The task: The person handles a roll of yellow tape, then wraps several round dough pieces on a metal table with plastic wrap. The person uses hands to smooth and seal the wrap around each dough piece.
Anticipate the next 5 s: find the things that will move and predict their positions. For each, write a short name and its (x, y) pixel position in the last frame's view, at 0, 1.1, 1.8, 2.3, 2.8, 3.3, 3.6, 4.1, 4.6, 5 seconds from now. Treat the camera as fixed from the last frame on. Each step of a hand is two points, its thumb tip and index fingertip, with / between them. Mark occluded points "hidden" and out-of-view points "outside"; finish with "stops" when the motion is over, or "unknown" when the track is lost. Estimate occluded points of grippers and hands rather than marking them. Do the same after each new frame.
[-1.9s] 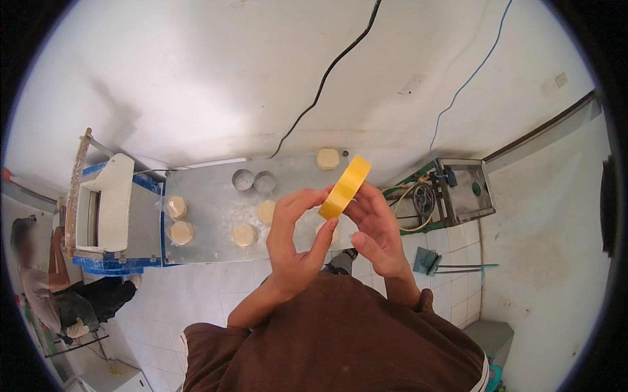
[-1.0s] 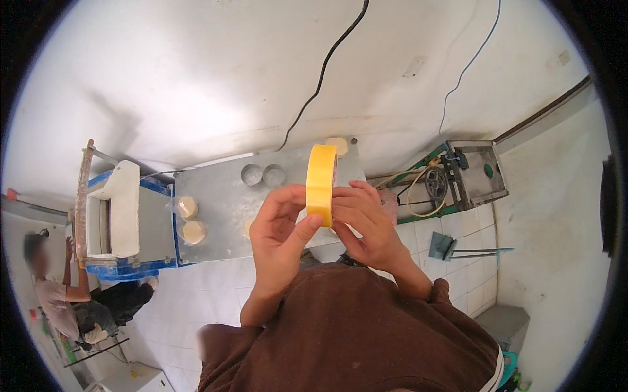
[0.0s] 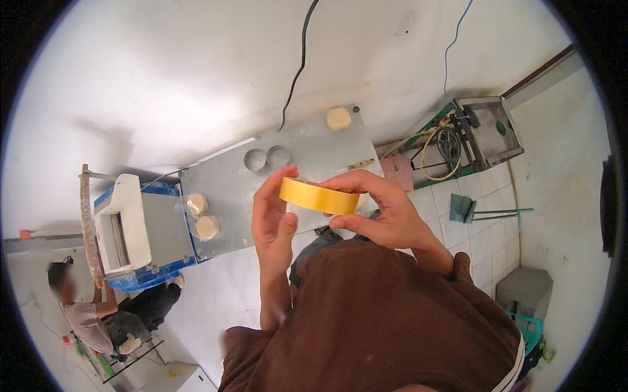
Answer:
roll of yellow tape: (319, 197) (312, 202) (317, 192) (295, 189) (321, 199) (306, 197) (292, 196) (287, 192) (297, 205) (295, 206)
left hand: (294, 211)/(283, 174) (293, 203)/(278, 176) (293, 207)/(277, 185) (259, 203)/(261, 176) (313, 212)/(304, 183) (269, 212)/(268, 181) (253, 208)/(259, 180) (263, 199)/(291, 176) (256, 190)/(275, 166) (250, 191)/(282, 176)
right hand: (334, 224)/(324, 188) (328, 226)/(319, 192) (330, 209)/(323, 175) (325, 214)/(319, 179) (322, 217)/(316, 186) (325, 217)/(319, 180) (321, 223)/(316, 184) (315, 227)/(301, 187) (316, 216)/(302, 194) (318, 222)/(300, 198)

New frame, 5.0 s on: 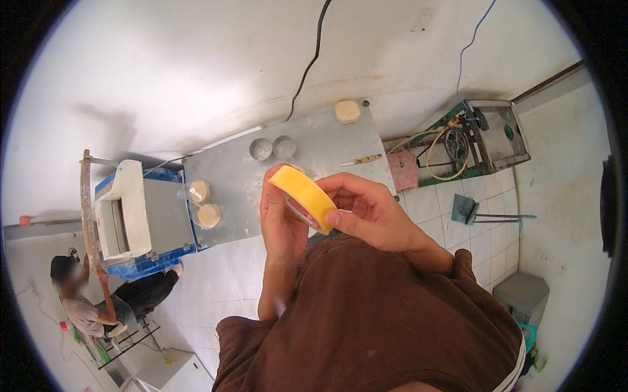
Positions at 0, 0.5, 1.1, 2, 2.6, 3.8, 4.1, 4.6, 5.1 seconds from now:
roll of yellow tape: (303, 199) (297, 204) (292, 205) (289, 197) (307, 209) (314, 203) (326, 203) (333, 218) (339, 213)
left hand: (257, 182)/(290, 168) (255, 195)/(280, 165) (258, 217)/(263, 176) (245, 194)/(269, 174) (299, 220)/(296, 190) (295, 211)/(299, 185) (313, 227)/(310, 190) (331, 232)/(324, 217) (337, 227)/(321, 214)
right hand: (327, 218)/(309, 191) (325, 234)/(308, 203) (322, 237)/(312, 195) (321, 229)/(312, 191) (321, 229)/(308, 193) (326, 225)/(320, 174) (337, 204)/(325, 164) (342, 203)/(326, 161) (349, 199)/(339, 149)

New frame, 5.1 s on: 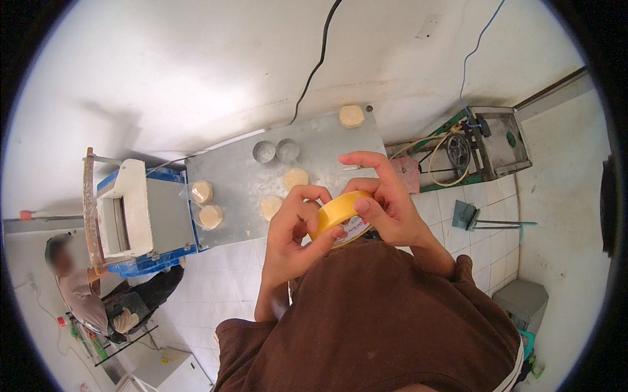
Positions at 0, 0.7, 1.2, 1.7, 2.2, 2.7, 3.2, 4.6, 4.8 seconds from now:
left hand: (339, 232)/(324, 219) (331, 231)/(326, 205) (337, 242)/(323, 210) (347, 248)/(324, 220) (346, 244)/(319, 226) (338, 227)/(317, 191) (323, 225)/(323, 210) (306, 238)/(312, 213) (323, 247)/(317, 219)
right hand: (352, 205)/(343, 155) (351, 211)/(347, 157) (350, 210)/(344, 154) (350, 215)/(340, 159) (351, 212)/(343, 155) (361, 210)/(357, 147) (356, 221)/(358, 156) (353, 250)/(343, 203) (354, 246)/(341, 202)

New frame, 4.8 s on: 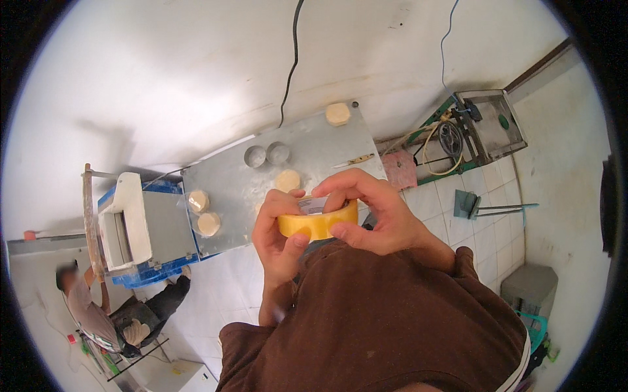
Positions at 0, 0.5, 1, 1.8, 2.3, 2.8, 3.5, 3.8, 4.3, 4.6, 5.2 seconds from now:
roll of yellow tape: (318, 220) (297, 221) (289, 199) (306, 209) (280, 224) (284, 217) (288, 226) (286, 220) (295, 195) (298, 189) (296, 188)
left hand: (302, 238)/(298, 212) (237, 226)/(269, 215) (251, 199)/(272, 182) (283, 226)/(289, 205) (216, 228)/(256, 215) (231, 207)/(267, 209) (229, 230)/(264, 219) (228, 218)/(265, 207) (268, 208)/(255, 190) (310, 226)/(268, 208) (307, 208)/(284, 192)
right hand: (335, 236)/(317, 192) (339, 220)/(322, 177) (325, 208)/(311, 170) (334, 213)/(313, 162) (328, 227)/(305, 183) (323, 223)/(304, 181) (321, 232)/(304, 195) (322, 223)/(309, 188) (310, 235)/(308, 182) (307, 229)/(311, 174) (309, 228)/(309, 175)

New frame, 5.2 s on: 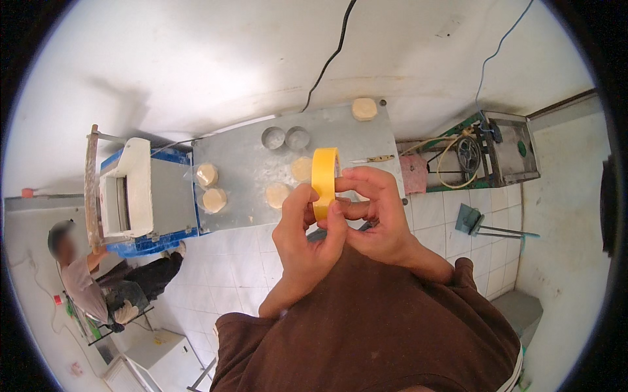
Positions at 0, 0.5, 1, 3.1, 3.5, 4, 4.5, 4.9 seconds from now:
roll of yellow tape: (325, 184) (323, 183) (327, 180) (334, 179) (332, 172) (335, 177) stops
left hand: (333, 206)/(312, 186) (331, 207)/(313, 195) (338, 207)/(317, 194) (326, 203)/(311, 199) (327, 196)/(307, 187) (326, 200)/(305, 192) stops
right hand: (331, 227)/(341, 173) (328, 230)/(342, 178) (329, 225)/(347, 175) (330, 224)/(341, 192) (326, 220)/(334, 190) (330, 224)/(340, 195) (325, 223)/(332, 189) (329, 223)/(344, 189)

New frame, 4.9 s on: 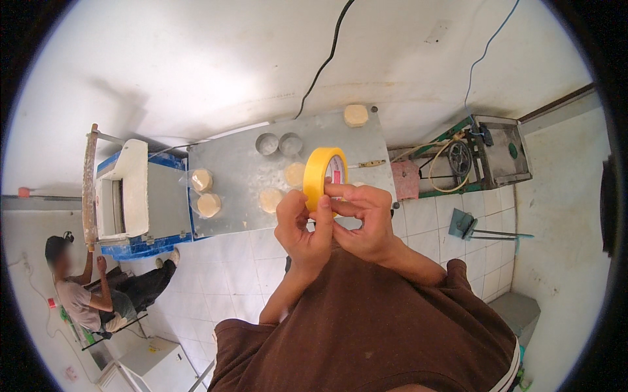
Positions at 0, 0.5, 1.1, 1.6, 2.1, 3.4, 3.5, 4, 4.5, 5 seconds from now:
roll of yellow tape: (326, 180) (328, 180) (316, 193) (315, 191) (315, 190) (269, 200) (271, 200) (265, 202) (259, 204) (274, 195)
left hand: (317, 200)/(299, 193) (322, 202)/(305, 196) (312, 171)/(311, 150) (324, 184)/(317, 154) (325, 184)/(317, 155) (285, 212)/(232, 202) (285, 214)/(235, 201) (252, 218)/(226, 202) (259, 214)/(226, 206) (284, 203)/(239, 191)
right hand: (322, 223)/(336, 188) (324, 227)/(337, 190) (314, 227)/(302, 186) (323, 227)/(307, 215) (321, 229)/(304, 215) (316, 198)/(315, 190) (318, 198)/(318, 189) (306, 206)/(307, 181) (320, 189)/(321, 174) (315, 187)/(315, 182)

